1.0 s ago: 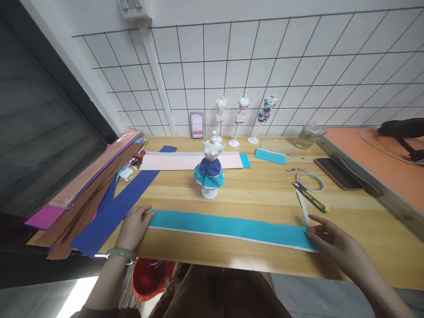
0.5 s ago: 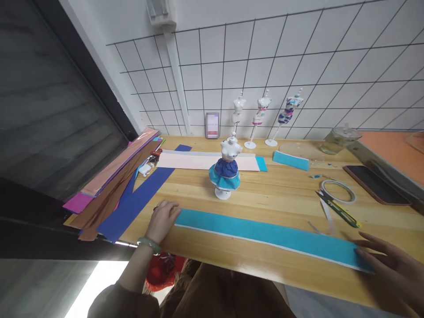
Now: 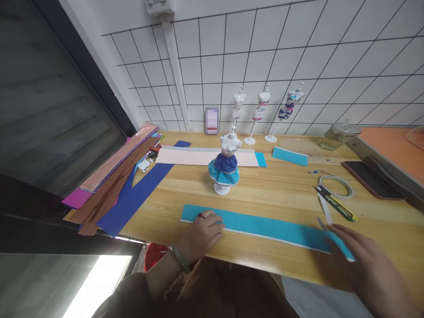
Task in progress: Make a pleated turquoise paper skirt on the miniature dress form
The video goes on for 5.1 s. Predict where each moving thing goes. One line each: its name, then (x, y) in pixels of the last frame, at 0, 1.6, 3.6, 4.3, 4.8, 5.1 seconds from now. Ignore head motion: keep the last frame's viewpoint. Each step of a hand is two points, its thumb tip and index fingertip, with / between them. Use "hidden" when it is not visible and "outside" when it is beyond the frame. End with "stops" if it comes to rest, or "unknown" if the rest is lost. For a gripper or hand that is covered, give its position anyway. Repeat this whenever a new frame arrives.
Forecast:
long turquoise paper strip: (265, 228) (268, 229) (291, 215) (300, 216) (303, 212) (304, 211)
left hand: (224, 234)/(226, 230) (233, 232)/(235, 234) (223, 203)/(221, 199) (217, 196)/(211, 192) (237, 162)/(225, 151) (235, 154)/(226, 150)

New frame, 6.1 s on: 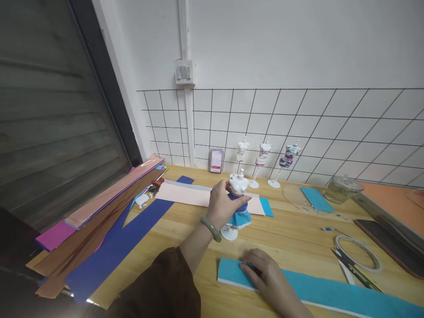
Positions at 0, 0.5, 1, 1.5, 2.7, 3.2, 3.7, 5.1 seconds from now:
long turquoise paper strip: (321, 292) (322, 293) (319, 290) (320, 290) (326, 291) (328, 293) (330, 268) (284, 247)
miniature dress form with blue and turquoise skirt: (237, 204) (236, 205) (232, 198) (229, 198) (231, 202) (231, 203) (233, 202) (236, 202)
left hand: (249, 198)/(235, 188) (247, 198)/(240, 189) (236, 193)/(239, 182) (229, 193)/(229, 173) (231, 193)/(236, 181) (231, 193)/(238, 179) (233, 193)/(233, 170) (238, 191)/(239, 175)
right hand: (242, 264)/(239, 267) (241, 264)/(238, 265) (242, 263)/(239, 267) (242, 263)/(239, 265) (245, 260)/(239, 261) (243, 261)/(244, 268) (246, 225)/(245, 228) (251, 201)/(252, 188)

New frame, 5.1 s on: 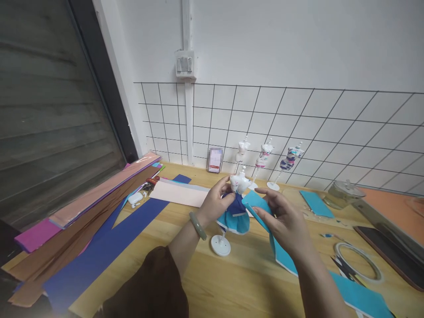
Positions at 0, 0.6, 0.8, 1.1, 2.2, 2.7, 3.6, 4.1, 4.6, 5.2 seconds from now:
long turquoise paper strip: (288, 261) (288, 249) (290, 250) (291, 251) (342, 281) (347, 283) (329, 280) (345, 296) (261, 248) (291, 230)
miniature dress form with blue and turquoise skirt: (235, 207) (236, 203) (236, 205) (239, 205) (238, 206) (238, 207) (236, 223) stops
left hand: (238, 195)/(240, 177) (235, 194)/(234, 174) (237, 195)/(241, 184) (239, 196)/(242, 181) (234, 196)/(242, 174) (233, 194)/(234, 171) (253, 205)/(252, 209) (246, 213)/(250, 197) (223, 190)/(223, 177) (218, 180)/(214, 167)
right hand: (252, 207)/(254, 192) (262, 199)/(266, 188) (263, 199)/(266, 189) (260, 202)/(260, 196) (249, 212)/(250, 208) (250, 214)/(252, 210) (259, 209)/(255, 193) (254, 221)/(263, 194) (267, 280)/(275, 286) (341, 276)/(341, 277)

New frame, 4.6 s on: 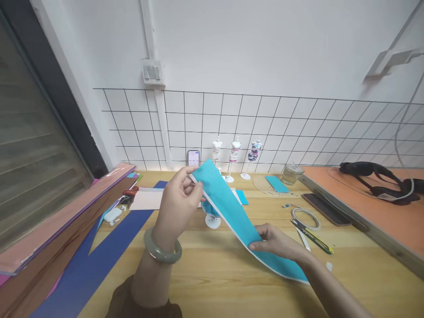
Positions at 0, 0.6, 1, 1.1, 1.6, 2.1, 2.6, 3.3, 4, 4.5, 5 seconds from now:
long turquoise paper strip: (241, 223) (259, 204) (269, 212) (274, 217) (276, 233) (265, 233) (268, 239) (270, 235) stops
miniature dress form with blue and turquoise skirt: (211, 207) (211, 207) (211, 207) (211, 207) (211, 207) (217, 194) (219, 199) (225, 214) (224, 214) stops
left hand: (205, 182)/(204, 172) (201, 175)/(195, 166) (220, 197)/(221, 194) (225, 203)/(225, 208) (234, 212)/(231, 224) (223, 200)/(215, 197) (224, 188)/(218, 182) (236, 198)/(233, 193) (237, 199)/(235, 191) (235, 197)/(234, 193) (230, 186)/(232, 193)
right hand: (249, 248)/(256, 252) (293, 227)/(295, 229) (301, 222)/(308, 227) (299, 223)/(308, 228) (247, 216)/(239, 200) (234, 201)/(234, 207) (238, 201)/(239, 210) (239, 197)/(243, 208) (239, 198)/(242, 205) stops

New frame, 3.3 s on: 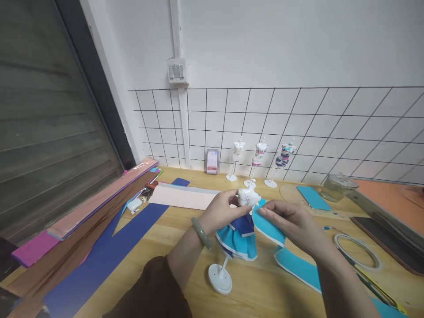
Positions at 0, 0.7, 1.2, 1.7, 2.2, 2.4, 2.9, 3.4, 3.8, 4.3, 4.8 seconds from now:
long turquoise paper strip: (299, 268) (300, 267) (298, 267) (298, 266) (297, 265) (296, 265) (296, 261) stops
left hand: (256, 209)/(252, 203) (257, 211)/(255, 200) (254, 208)/(254, 203) (249, 194)/(250, 203) (251, 196)/(250, 205) stops
right hand: (259, 210)/(263, 223) (259, 210)/(262, 219) (257, 210)/(263, 220) (257, 209)/(261, 217) (258, 207)/(259, 214) (257, 208)/(261, 215) (257, 206)/(263, 212) (258, 206)/(264, 212) (259, 205)/(264, 212) (258, 205)/(263, 204) (259, 204)/(262, 202)

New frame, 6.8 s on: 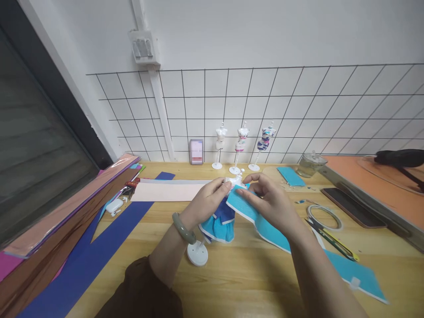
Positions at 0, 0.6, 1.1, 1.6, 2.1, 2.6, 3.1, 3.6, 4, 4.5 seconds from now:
long turquoise paper strip: (276, 236) (276, 234) (280, 236) (281, 237) (285, 239) (285, 239) (286, 243) (286, 244) (284, 242) (286, 240)
miniature dress form with blue and turquoise skirt: (221, 216) (223, 216) (222, 217) (220, 219) (222, 219) (225, 216) (225, 218) (227, 219) stops
left hand: (232, 181)/(234, 193) (236, 185)/(235, 194) (230, 185)/(231, 183) (232, 187)/(232, 186) (230, 188)/(230, 186) (231, 188)/(231, 185) (232, 190)/(233, 185) (232, 195)/(235, 188) (234, 196)/(237, 187) (234, 197)/(238, 189)
right hand: (240, 190)/(243, 186) (241, 188)/(242, 186) (241, 190)/(241, 187) (241, 191)/(245, 198) (241, 192)/(238, 196) (241, 194)/(236, 195) (244, 198)/(232, 195) (244, 194)/(242, 196) (244, 192)/(244, 195) (245, 192)/(246, 194)

